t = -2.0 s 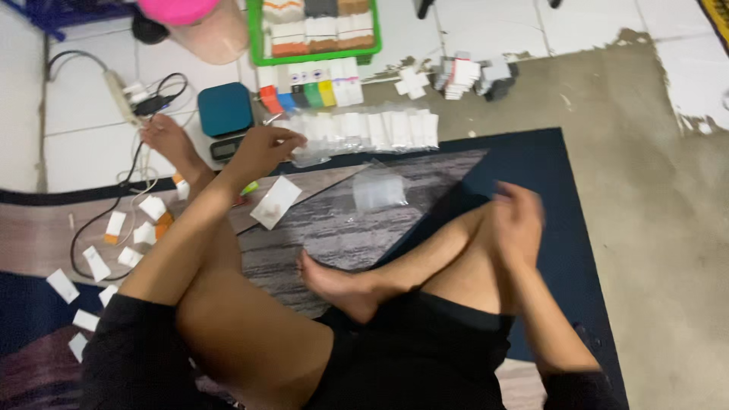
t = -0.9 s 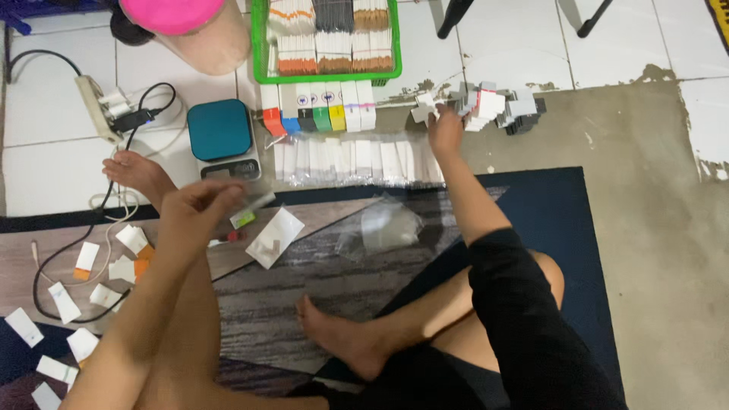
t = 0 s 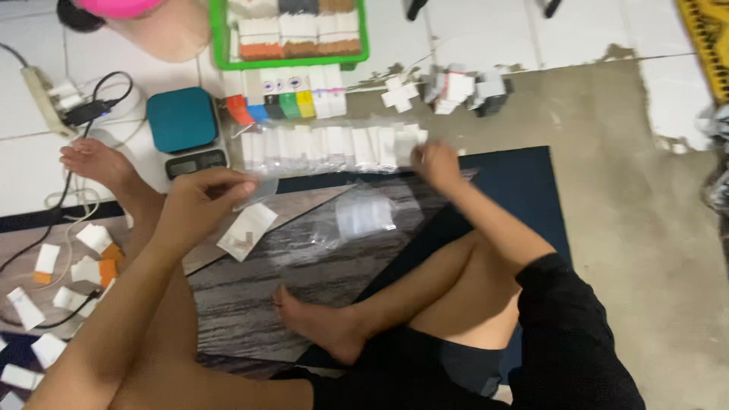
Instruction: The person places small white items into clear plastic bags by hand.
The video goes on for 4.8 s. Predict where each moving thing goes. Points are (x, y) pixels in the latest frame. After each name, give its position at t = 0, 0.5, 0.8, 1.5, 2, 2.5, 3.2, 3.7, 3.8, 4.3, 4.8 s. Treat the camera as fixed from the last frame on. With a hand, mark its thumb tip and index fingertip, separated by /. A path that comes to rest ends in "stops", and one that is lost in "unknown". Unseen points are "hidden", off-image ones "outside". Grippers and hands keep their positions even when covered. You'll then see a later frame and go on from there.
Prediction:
small stack of white cards: (412, 151) (419, 184) (413, 184) (417, 187) (392, 187) (383, 193) (366, 183) (359, 209) (353, 218) (348, 219) (366, 203)
small clear plastic bag: (261, 191) (312, 198) (310, 197) (365, 217) (366, 220) (361, 217) (349, 212) (349, 223) (347, 223) (345, 216) (364, 197)
left hand: (253, 187)/(255, 179) (306, 195)/(310, 189) (303, 196)/(302, 188) (359, 214)/(357, 205) (361, 224)/(361, 216) (358, 219)/(354, 210) (350, 210)/(345, 210) (348, 208)/(350, 195) (347, 204)/(349, 190) (362, 197)/(358, 177) (361, 199)/(353, 196)
right hand: (416, 159)/(417, 152) (434, 190)/(433, 183) (422, 188)/(422, 183) (401, 189)/(407, 187) (385, 194)/(391, 198) (373, 199)/(379, 205) (361, 192)/(362, 183) (373, 191)/(376, 175) (371, 196)/(368, 186) (345, 220)/(347, 203) (362, 207)/(364, 194)

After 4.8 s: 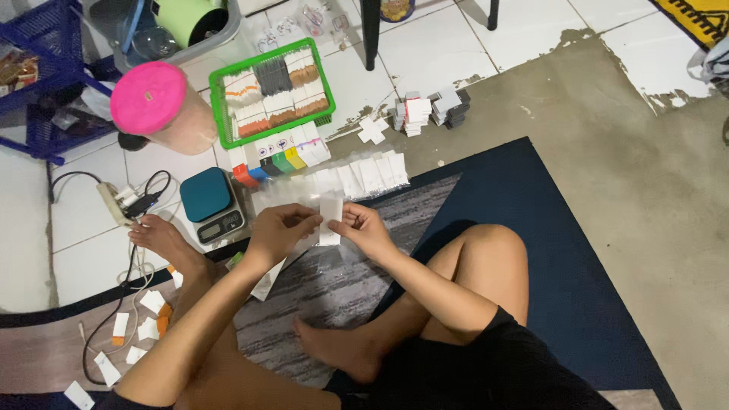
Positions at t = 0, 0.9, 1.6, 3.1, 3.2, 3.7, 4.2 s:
small stack of white cards: (330, 220) (355, 162) (346, 176) stops
small clear plastic bag: (330, 216) (352, 161) (346, 176) stops
small clear plastic bag: hidden hidden (363, 224) (326, 241) (328, 243) (325, 244) (328, 232)
left hand: (321, 217)/(319, 217) (285, 204)/(283, 190) (281, 216)/(282, 202) (322, 242)/(326, 248) (324, 243)/(327, 248) (324, 249)/(322, 259) (322, 238)/(321, 236)
right hand: (326, 223)/(326, 213) (358, 161)/(367, 154) (370, 224)/(375, 221) (334, 234)/(329, 237) (332, 237)/(327, 235) (331, 245)/(325, 247) (336, 230)/(334, 229)

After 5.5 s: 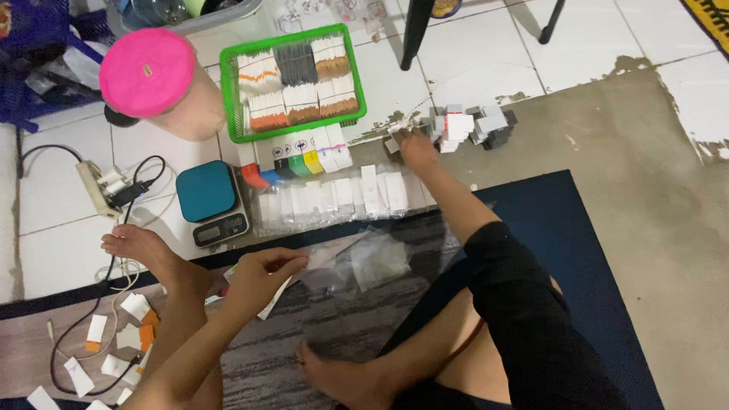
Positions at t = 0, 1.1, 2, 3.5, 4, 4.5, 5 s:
small stack of white cards: (398, 139) (452, 222) (454, 222) (389, 276) (383, 282) (359, 303) (382, 264)
small clear plastic bag: (328, 253) (352, 286) (368, 298) (385, 333) (382, 312) (370, 309) (388, 266)
left hand: (304, 258)/(308, 253) (318, 268)/(319, 262) (335, 269)/(332, 262) (370, 287)/(365, 272) (360, 272)/(358, 264) (355, 260)/(353, 252) (368, 259)/(356, 234)
right hand: (405, 147)/(395, 137) (463, 224)/(462, 220) (471, 219)/(469, 218) (360, 275)/(367, 268) (384, 246)/(389, 232) (360, 274)/(365, 254) (366, 262)/(367, 250)

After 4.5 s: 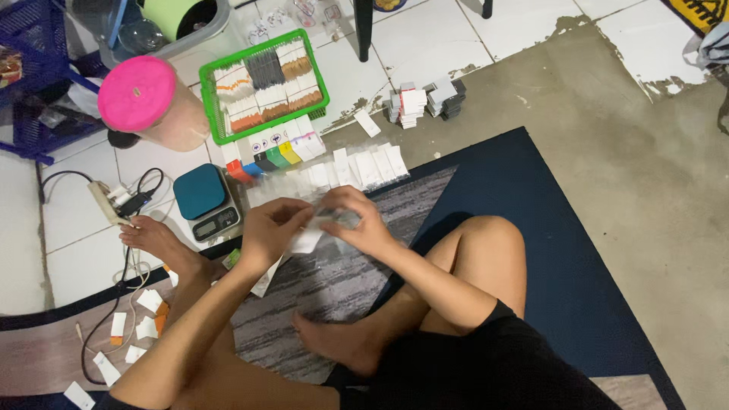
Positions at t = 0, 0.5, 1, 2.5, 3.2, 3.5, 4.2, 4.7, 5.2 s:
small stack of white cards: (309, 236) (333, 213) (385, 172) (410, 152) stops
small stack of white cards: (367, 123) (367, 123) (367, 123) (358, 120) (308, 284) (317, 289) (318, 287) (320, 290) (308, 263)
small clear plastic bag: (311, 232) (333, 210) (385, 172) (411, 154) stops
left hand: (312, 211)/(311, 207) (329, 215)/(320, 198) (307, 204)/(291, 185) (245, 213)/(237, 191) (208, 253)/(198, 254) (323, 294)/(323, 290) (317, 297)/(317, 293) (324, 298)/(321, 291) (315, 267)/(318, 265)
right hand: (319, 223)/(321, 206) (330, 219)/(331, 210) (378, 180)/(387, 170) (370, 130)/(373, 127) (323, 279)/(321, 276) (335, 283)/(332, 280) (333, 284)/(331, 281) (337, 284)/(338, 280) (317, 269)/(319, 267)

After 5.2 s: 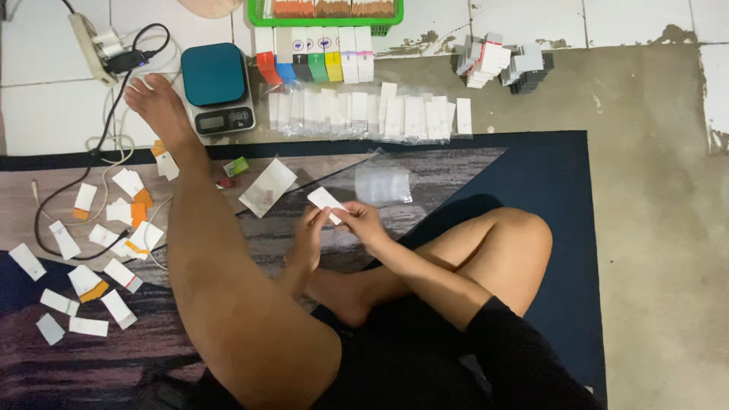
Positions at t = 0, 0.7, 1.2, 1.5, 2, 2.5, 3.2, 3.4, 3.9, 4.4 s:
small stack of white cards: (327, 205) (367, 172) (381, 172) (377, 173) (370, 179) (367, 181) (367, 184) (368, 181) (369, 181) (366, 188)
small clear plastic bag: hidden (347, 198) (347, 198) (337, 197) (352, 198) (362, 199) (364, 202) (358, 198) (363, 203) (365, 204)
left hand: (327, 208)/(328, 206) (344, 194)/(328, 178) (331, 198)/(311, 186) (325, 197)/(320, 194) (335, 194)/(334, 197) (340, 195)/(344, 196) (343, 196)/(344, 196) (333, 191)/(334, 210) (342, 195)/(343, 199) (346, 198)/(347, 200)
right hand: (330, 211)/(331, 210) (380, 176)/(383, 172) (393, 178)/(397, 176) (390, 177)/(394, 175) (385, 182)/(388, 180) (381, 185)/(384, 182) (381, 187)/(384, 184) (381, 187)/(385, 185) (382, 185)/(385, 184) (382, 191)/(383, 189)

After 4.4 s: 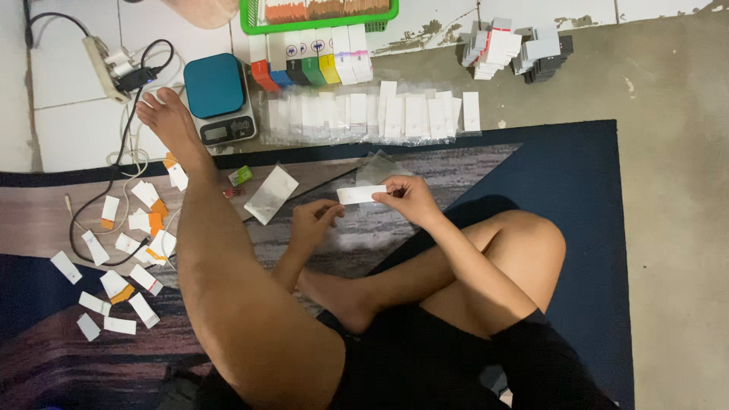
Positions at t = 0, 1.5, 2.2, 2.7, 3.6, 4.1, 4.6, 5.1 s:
small stack of white cards: (361, 195) (370, 188) (366, 197) (363, 203) (362, 209) (344, 232) (347, 216) (366, 193)
small clear plastic bag: (347, 219) (354, 219) (355, 222) (349, 224) (350, 232) (353, 229) (354, 213) (366, 192)
left hand: (340, 206)/(342, 207) (349, 215)/(343, 214) (355, 222)/(349, 215) (348, 215)/(344, 209) (355, 221)/(350, 215) (355, 210)/(351, 208) (342, 202)/(332, 190) (350, 210)/(331, 191)
right hand: (377, 197)/(379, 195) (385, 191)/(386, 187) (380, 199)/(382, 196) (378, 203)/(377, 198) (373, 199)/(372, 190) (356, 210)/(358, 210) (349, 217)/(351, 210) (365, 195)/(368, 188)

